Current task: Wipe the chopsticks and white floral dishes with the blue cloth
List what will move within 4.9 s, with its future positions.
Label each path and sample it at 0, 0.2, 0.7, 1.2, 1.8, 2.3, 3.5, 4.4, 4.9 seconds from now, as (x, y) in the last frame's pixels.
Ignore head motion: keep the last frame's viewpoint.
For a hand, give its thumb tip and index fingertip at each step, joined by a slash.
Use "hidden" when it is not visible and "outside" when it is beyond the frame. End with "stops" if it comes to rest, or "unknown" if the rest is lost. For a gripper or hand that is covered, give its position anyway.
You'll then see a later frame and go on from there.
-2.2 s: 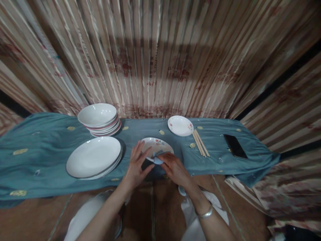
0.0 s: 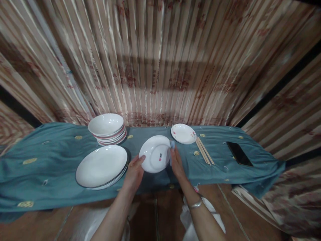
small white floral plate: (155, 154) (161, 157) (165, 157) (168, 154) (161, 159) (162, 158) (160, 156) (157, 159) (156, 160)
blue cloth: (173, 147) (175, 148) (174, 146) (162, 148) (171, 150) (162, 151) (154, 149) (165, 146) (169, 160)
left hand: (147, 155)/(147, 154) (149, 154)/(153, 151) (157, 155)/(159, 150) (155, 156)/(156, 156) (152, 155)/(155, 152) (150, 155)/(155, 153) (142, 153)/(148, 152) (147, 155)/(149, 152) (144, 159)/(148, 153)
right hand: (172, 149)/(171, 142) (176, 150)/(175, 143) (173, 152)/(175, 140) (154, 165)/(153, 149) (165, 165)/(168, 151) (156, 168)/(157, 152) (147, 164)/(143, 155) (168, 151)/(167, 143) (163, 167)/(169, 156)

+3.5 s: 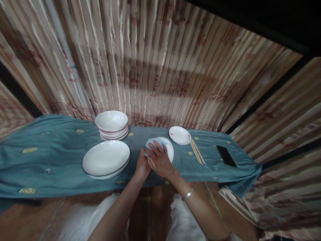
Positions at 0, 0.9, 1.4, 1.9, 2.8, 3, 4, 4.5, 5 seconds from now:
small white floral plate: (160, 152) (157, 156) (155, 157) (156, 157) (157, 157) stops
blue cloth: (155, 145) (164, 145) (167, 157) (158, 163) (144, 156) (146, 156) (152, 159) (148, 159) (158, 148)
right hand: (149, 158)/(145, 150) (167, 149)/(166, 143) (161, 163)/(167, 153) (150, 179)/(153, 164) (145, 159)/(141, 153) (147, 154)/(144, 148) (147, 171)/(145, 161) (140, 153)/(141, 156) (158, 143)/(156, 145)

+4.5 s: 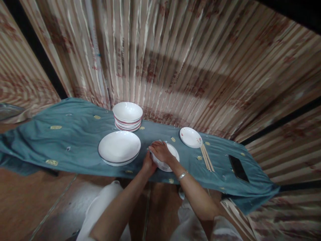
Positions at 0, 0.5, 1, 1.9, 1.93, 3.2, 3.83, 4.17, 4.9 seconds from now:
small white floral plate: (166, 157) (165, 156) (164, 156) (165, 155) (164, 155) (164, 155) (170, 154) (174, 154) (177, 149)
blue cloth: (156, 154) (167, 146) (175, 150) (162, 159) (162, 159) (170, 156) (174, 157) (186, 158) (185, 142)
right hand: (149, 147)/(150, 150) (168, 141)/(165, 142) (175, 153)/(175, 148) (159, 174)/(155, 162) (158, 173)/(154, 161) (166, 165)/(168, 154) (174, 170)/(176, 156) (186, 167)/(187, 154) (190, 149)/(186, 143)

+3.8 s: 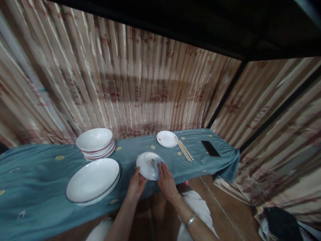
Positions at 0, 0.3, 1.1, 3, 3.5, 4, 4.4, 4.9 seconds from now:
small white floral plate: (152, 164) (155, 162) (156, 157) (149, 155) (153, 154) (167, 151) (170, 145) (169, 138)
blue cloth: (157, 165) (167, 161) (161, 147) (157, 161) (153, 172) (167, 164) (176, 158) (174, 150)
right hand: (161, 177)/(158, 163) (170, 169)/(167, 157) (167, 152)/(162, 148) (158, 159)/(157, 163) (155, 167)/(155, 170) unknown

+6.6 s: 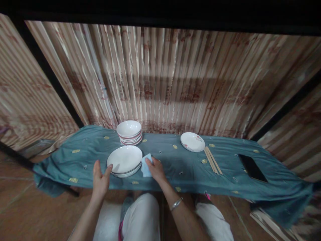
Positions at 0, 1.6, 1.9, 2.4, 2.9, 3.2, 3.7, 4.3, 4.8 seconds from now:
blue cloth: (146, 165) (144, 172) (158, 176) (194, 168) (179, 159) (168, 149) (166, 167) (180, 165) (164, 162)
plain white plate with thin dark rim: (125, 159) (128, 160) (141, 160) (173, 160) stops
left hand: (111, 163)/(99, 158) (120, 173)/(110, 165) (133, 174)/(121, 162) (168, 167)/(159, 155) (168, 167)/(159, 156) (168, 167)/(159, 156) (168, 170)/(160, 156) (168, 167)/(160, 156) (167, 167)/(160, 156)
right hand: (146, 158)/(146, 163) (144, 166)/(147, 156) (158, 170)/(157, 162) (192, 166)/(197, 161) (183, 159)/(179, 160) (169, 152)/(168, 149) (168, 170)/(163, 172) (183, 168)/(180, 168) (166, 167)/(161, 163)

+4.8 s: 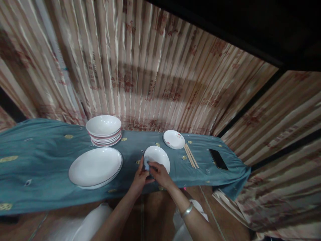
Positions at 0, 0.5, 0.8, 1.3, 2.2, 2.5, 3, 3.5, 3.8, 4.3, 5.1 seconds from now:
blue cloth: (147, 165) (156, 150) (163, 161) (153, 172) (158, 149) (166, 157) (167, 171) (150, 165) (153, 159) (148, 162) (153, 174)
right hand: (150, 169)/(145, 166) (158, 151)/(155, 149) (166, 164)/(164, 163) (158, 178)/(153, 175) (160, 148)/(158, 145) (168, 155)/(169, 155) (171, 175)/(168, 170) (154, 172)/(149, 163) (153, 157)/(152, 151) (149, 163)/(147, 159) (153, 177)/(150, 176)

